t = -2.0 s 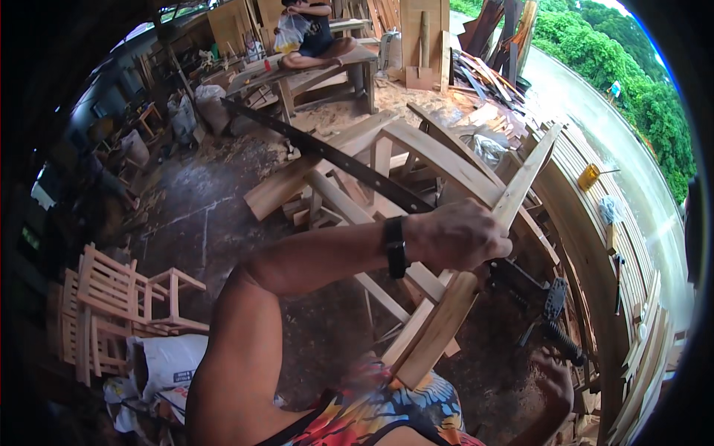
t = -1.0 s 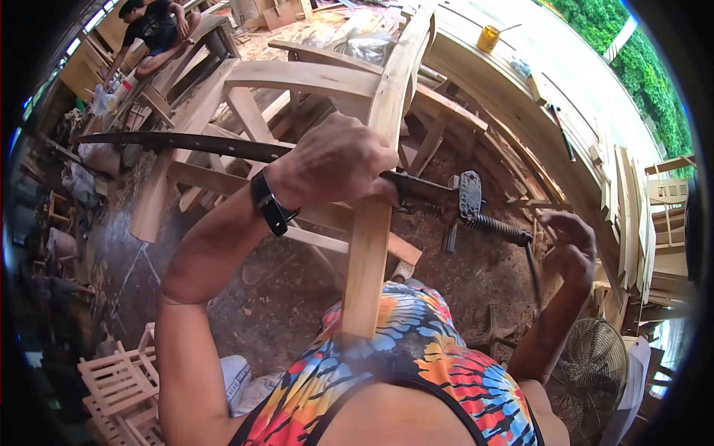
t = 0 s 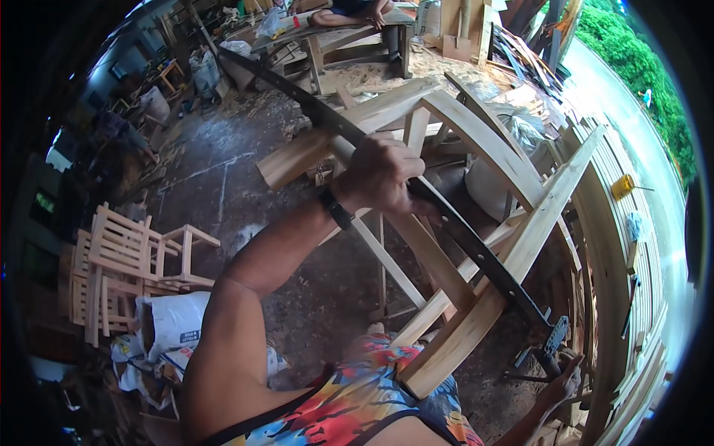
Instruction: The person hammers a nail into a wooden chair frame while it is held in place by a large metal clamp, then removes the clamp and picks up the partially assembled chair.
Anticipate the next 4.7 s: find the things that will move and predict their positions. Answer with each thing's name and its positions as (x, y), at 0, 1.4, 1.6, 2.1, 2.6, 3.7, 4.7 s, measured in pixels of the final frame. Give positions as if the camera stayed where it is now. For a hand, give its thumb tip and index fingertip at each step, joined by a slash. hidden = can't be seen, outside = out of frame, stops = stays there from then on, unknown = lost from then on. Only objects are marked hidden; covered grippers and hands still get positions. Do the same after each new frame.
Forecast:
long metal bar clamp: (430, 201) (446, 237) (456, 238) (431, 205) (438, 201) (385, 138) (435, 188)
left hand: (436, 220)/(402, 176) (427, 216)/(396, 174) (428, 212)/(401, 172) (435, 215)/(405, 177) (435, 220)/(408, 179) (444, 219)/(423, 181) (489, 271)/(483, 245)
right hand: (581, 356)/(562, 358) (495, 399)/(512, 379) outside/(540, 421) (548, 377)/(538, 365) (529, 353)/(521, 348) (497, 277)/(493, 277) (521, 336)/(517, 337)

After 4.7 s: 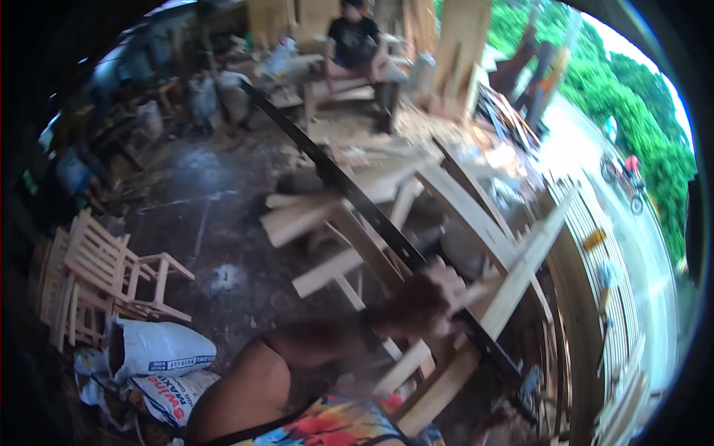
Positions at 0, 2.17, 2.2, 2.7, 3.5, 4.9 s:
long metal bar clamp: (404, 251) (444, 328) (445, 332) (414, 302) hidden hidden
left hand: (456, 326)/(450, 304) (397, 310)/(400, 285) (395, 313)/(398, 289) (349, 317)/(354, 285) (561, 313)/(546, 299) (563, 326)/(553, 313)
right hand: (491, 378)/(487, 380) (548, 370)/(540, 370) (556, 363)/(547, 362) (595, 300)/(594, 295) (588, 253)/(585, 249) (587, 249)/(585, 245)

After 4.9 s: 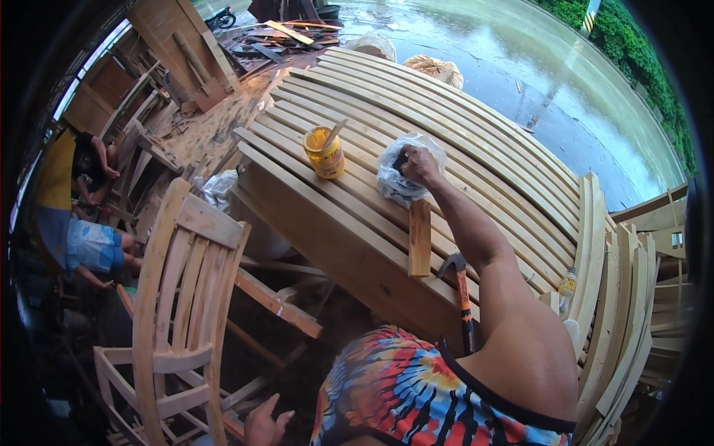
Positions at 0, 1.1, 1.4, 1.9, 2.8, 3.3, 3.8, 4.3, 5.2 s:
claw hammer with orange handle: (464, 295) (464, 295) (464, 295) (464, 295) (464, 295) (464, 295) (464, 295) (465, 315) (499, 261)
small metal nail: hidden hidden hidden hidden (337, 255) (310, 285) (340, 289) hidden hidden
left hand: (293, 416)/(277, 398) (314, 400)/(300, 385) (316, 397)/(302, 382) (315, 393)/(301, 378) (319, 267)/(332, 253) (285, 296)/(283, 280) (327, 293)/(337, 289) (354, 332)/(353, 324) outside
right hand: (407, 161)/(400, 157) (410, 160)/(414, 162) (409, 155)/(411, 156) (416, 151)/(416, 147) (350, 246)/(351, 244) (319, 292)/(317, 284) (348, 305)/(349, 298) (430, 276)/(436, 269) (458, 275)/(465, 256)

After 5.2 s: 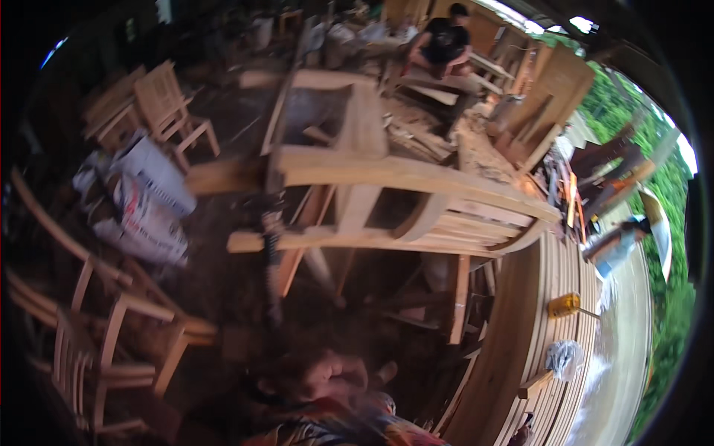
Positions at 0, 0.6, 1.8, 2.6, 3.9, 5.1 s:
claw hammer with orange handle: (522, 433) (605, 202) (265, 174) (244, 189) (236, 172) (245, 174)
small metal nail: hidden (231, 145) (258, 158) (260, 168) stops
left hand: (361, 387)/(360, 387) (225, 150)/(228, 150) (247, 153)/(254, 156) (250, 162)/(256, 163) stops
right hand: (502, 415)/(512, 413) (572, 265)/(572, 241) (187, 205)/(248, 186) (179, 223)/(231, 190) (189, 213)/(225, 158) (188, 223)/(224, 173)

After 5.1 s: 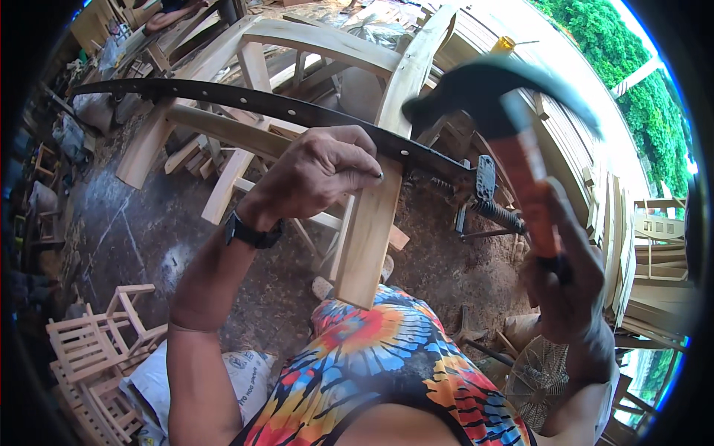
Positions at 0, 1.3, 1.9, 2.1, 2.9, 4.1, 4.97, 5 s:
claw hammer with orange handle: (521, 167) (525, 189) (544, 176) (456, 211) (478, 199) (499, 197) (389, 146) (381, 148)
left hand: (375, 183)/(376, 176) (380, 243)/(391, 229) (381, 246)/(389, 229) (383, 243)/(391, 227) (389, 241)/(395, 224) (372, 229)/(388, 226) (156, 237)/(164, 224) (147, 231)/(155, 220)
right hand: (532, 262)/(525, 190) (541, 266)/(583, 217) (507, 278)/(525, 220) (508, 270)/(517, 227) (504, 271)/(512, 213) (508, 262)/(508, 201) (447, 185)/(415, 156) (436, 192)/(404, 161)

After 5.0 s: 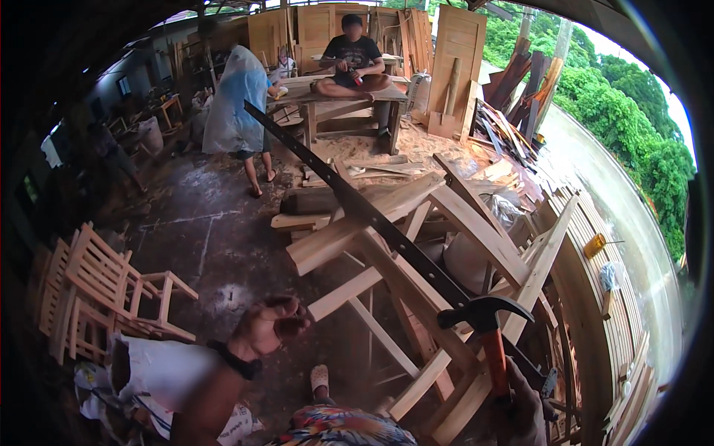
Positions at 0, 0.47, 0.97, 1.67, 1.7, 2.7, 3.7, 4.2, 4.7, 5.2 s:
claw hammer with orange handle: (493, 351) (433, 301) (435, 241) (419, 206) (415, 207) (435, 207) (482, 230) (406, 249) (419, 238) (502, 221)
small metal nail: hidden (341, 211) (364, 218) (366, 222) (367, 223) (371, 225) hidden hidden hidden hidden
left hand: (287, 307)/(297, 302) (333, 204)/(341, 196) (357, 219)/(362, 216) (360, 221)/(363, 217) (360, 222)/(363, 218) (365, 226)/(367, 223) (332, 269)/(336, 261) (331, 270)/(324, 266) (324, 277)/(323, 268) (328, 270)/(329, 262)
right hand: (511, 389)/(500, 363) (433, 367)/(449, 317) (438, 316)/(457, 255) (443, 276)/(434, 221) (440, 276)/(431, 223) (439, 283)/(434, 231) (451, 302)/(463, 253) (427, 306)/(429, 262) (425, 303)/(431, 265) (446, 307)/(464, 256)

